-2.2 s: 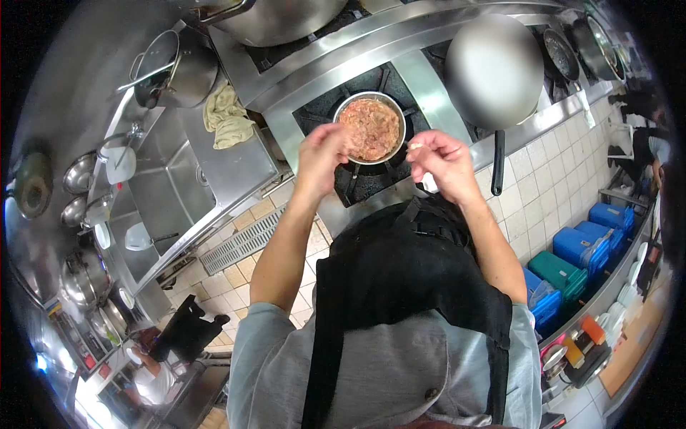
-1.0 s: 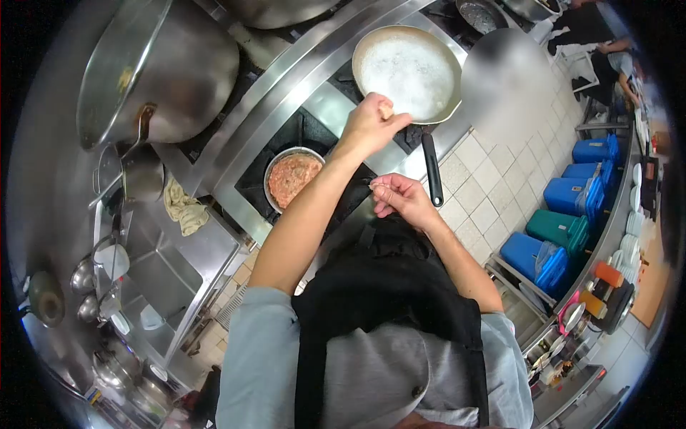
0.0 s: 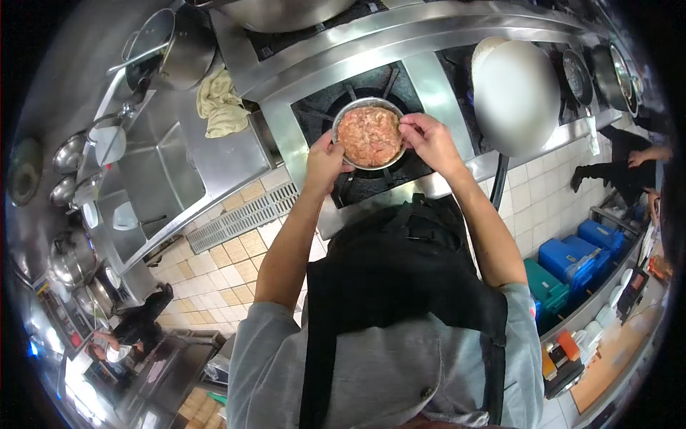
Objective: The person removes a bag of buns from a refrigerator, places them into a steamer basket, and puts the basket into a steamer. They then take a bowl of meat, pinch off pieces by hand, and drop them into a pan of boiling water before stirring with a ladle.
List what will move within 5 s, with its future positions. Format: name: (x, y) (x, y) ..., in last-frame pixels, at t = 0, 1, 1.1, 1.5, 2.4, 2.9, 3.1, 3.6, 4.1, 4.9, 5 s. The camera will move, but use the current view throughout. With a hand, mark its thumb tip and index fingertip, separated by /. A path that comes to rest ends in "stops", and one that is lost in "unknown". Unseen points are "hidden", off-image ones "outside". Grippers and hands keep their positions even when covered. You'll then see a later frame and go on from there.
clump of raw minced meat: hidden (386, 128) (390, 128) (401, 121) (386, 145) (389, 152) (395, 148) (382, 162) (387, 157) (395, 161) (393, 161)
small piece of raw minced meat: hidden hidden hidden hidden hidden hidden (328, 143) (328, 152) (328, 162) (332, 154) (335, 149)
left hand: (341, 145)/(344, 130) (348, 159)/(335, 141) (348, 160)/(335, 142) (344, 151)/(338, 146) (368, 155)/(366, 139) (313, 131)/(325, 127) (300, 125)/(328, 127) (353, 149)/(355, 140) (325, 148)/(328, 137) (332, 145)/(336, 136) (330, 144)/(334, 134)
right hand: (403, 130)/(403, 122) (395, 129)/(393, 118) (399, 129)/(397, 119) (413, 128)/(409, 111) (385, 154)/(381, 134) (394, 157)/(388, 138) (401, 154)/(394, 134) (382, 168)/(378, 149) (388, 166)/(385, 145) (392, 172)/(389, 154) (393, 171)/(389, 152)

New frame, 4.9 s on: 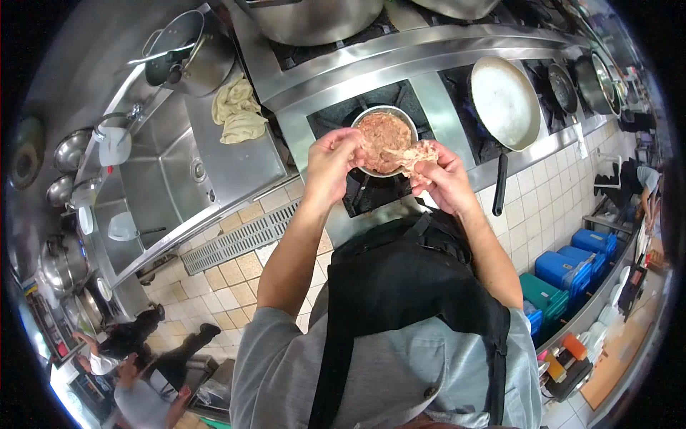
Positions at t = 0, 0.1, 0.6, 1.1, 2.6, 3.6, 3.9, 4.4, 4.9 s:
clump of raw minced meat: (418, 157) (417, 156) (419, 160) (481, 171) (541, 206) (542, 182) (531, 187) (536, 176) (531, 183)
left hand: (360, 143)/(363, 136) (358, 142)/(361, 134) (352, 140)/(353, 131) (352, 121)/(372, 134) (532, 119)/(523, 114) (545, 182)/(542, 171) (528, 189)/(528, 183) (545, 188)/(544, 175) (530, 165)/(529, 156)
right hand: (416, 166)/(411, 151) (417, 164)/(412, 149) (422, 164)/(416, 146) (488, 175)/(479, 158) (547, 211)/(542, 197) (533, 188)/(541, 171) (526, 196)/(534, 177) (526, 193)/(529, 172) (528, 195)/(528, 172)

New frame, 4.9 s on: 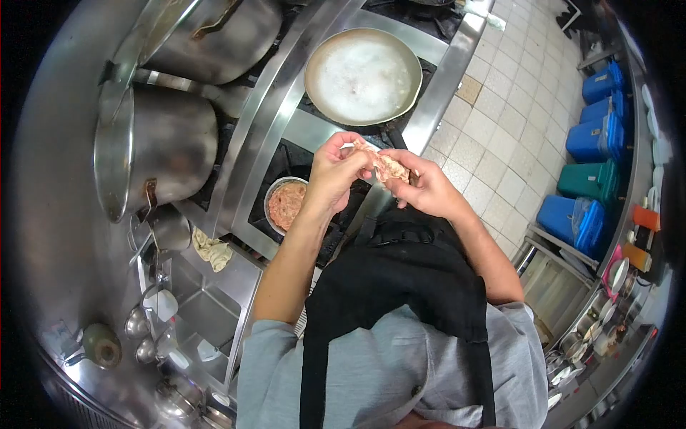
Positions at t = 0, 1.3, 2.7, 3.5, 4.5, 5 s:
clump of raw minced meat: (390, 168) (387, 172) (393, 146) (365, 144) (403, 139) (433, 144)
small piece of raw minced meat: (358, 149) (320, 169) (315, 177) (340, 192) hidden hidden
left hand: (370, 156)/(367, 144) (311, 144)/(328, 151) (307, 162)/(317, 162) (344, 179)/(351, 171) (293, 177)/(294, 172) (361, 88)/(359, 81)
right hand: (391, 186)/(380, 159) (386, 177)/(378, 161) (402, 147)/(387, 128) (379, 146)/(365, 124) (412, 143)/(402, 121) (442, 147)/(433, 129)

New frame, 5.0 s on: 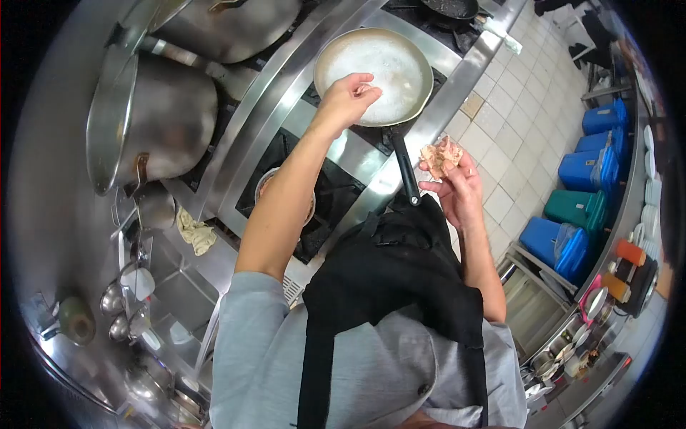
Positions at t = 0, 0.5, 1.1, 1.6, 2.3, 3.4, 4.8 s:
clump of raw minced meat: (441, 158) (417, 146) (405, 158) (413, 163) (397, 164) (406, 166) (408, 163)
small piece of raw minced meat: hidden hidden hidden (364, 161) (365, 177) (325, 182) hidden
left hand: (376, 90)/(373, 82) (416, 160)/(412, 127) (388, 158)/(392, 146) (382, 164)/(383, 153) (384, 177)/(381, 160) (311, 149)/(324, 150) (418, 170)/(429, 140)
right hand: (449, 161)/(442, 142) (433, 150)/(419, 130) (411, 164)/(408, 142) (411, 165)/(408, 149) (402, 171)/(392, 150) (404, 168)/(398, 154) (411, 181)/(402, 164)

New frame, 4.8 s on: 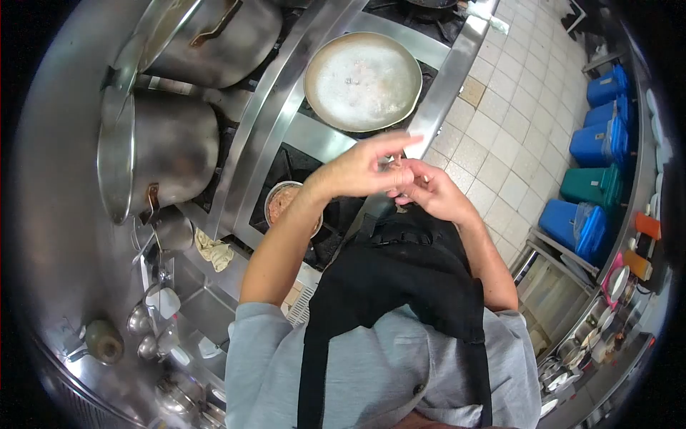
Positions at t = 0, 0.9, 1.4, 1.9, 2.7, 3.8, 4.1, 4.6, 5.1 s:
clump of raw minced meat: (398, 164) (347, 160) (317, 159) (349, 187) hidden hidden hidden hidden hidden
left hand: (406, 170)/(414, 139) (368, 189)/(364, 163) (307, 167)/(314, 147) (340, 194)/(344, 176) (358, 126)/(326, 108) (173, 289)/(177, 268) (169, 281)/(172, 268) (166, 276)/(169, 262) (161, 293)/(164, 277)
right hand: (403, 182)/(392, 166) (377, 180)/(364, 177) (373, 178)/(362, 168) (360, 190)/(351, 174) (382, 184)/(379, 158) (281, 234)/(285, 222) (279, 240)/(284, 227) (277, 244)/(282, 232) (277, 243)/(282, 233)

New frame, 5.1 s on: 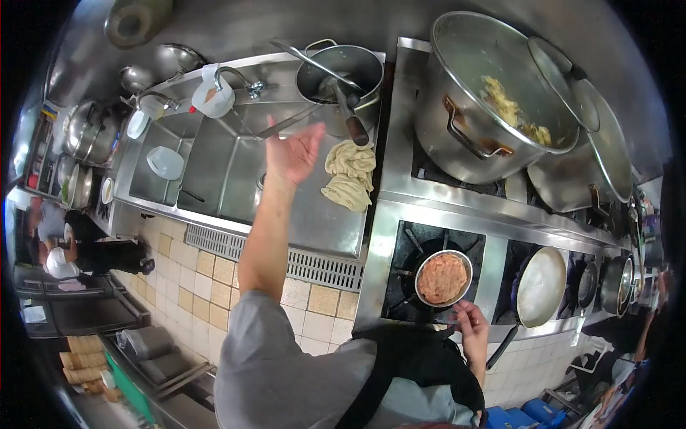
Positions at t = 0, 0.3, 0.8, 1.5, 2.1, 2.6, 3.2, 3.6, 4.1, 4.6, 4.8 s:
metal ladle: (295, 118) (324, 106) (319, 118) hidden hidden hidden hidden hidden hidden hidden hidden
left hand: (283, 121)/(315, 123) (321, 110)/(332, 108) (287, 122)/(312, 131) (304, 402)/(294, 402) (298, 421)/(297, 423) (220, 375)/(214, 372) (206, 381)/(212, 387) (140, 330)/(145, 333) (101, 281)/(106, 282) (94, 275)/(98, 276) (85, 278)/(86, 277)
right hand: (462, 311)/(460, 303) (458, 308)/(456, 301) (465, 316)/(462, 306) (420, 338)/(414, 326) (351, 364)/(346, 353) (250, 320)/(249, 318) (175, 238)/(175, 244) (142, 232)/(145, 235) (138, 203)/(140, 205) (116, 203)/(119, 206) (111, 217)/(114, 220)

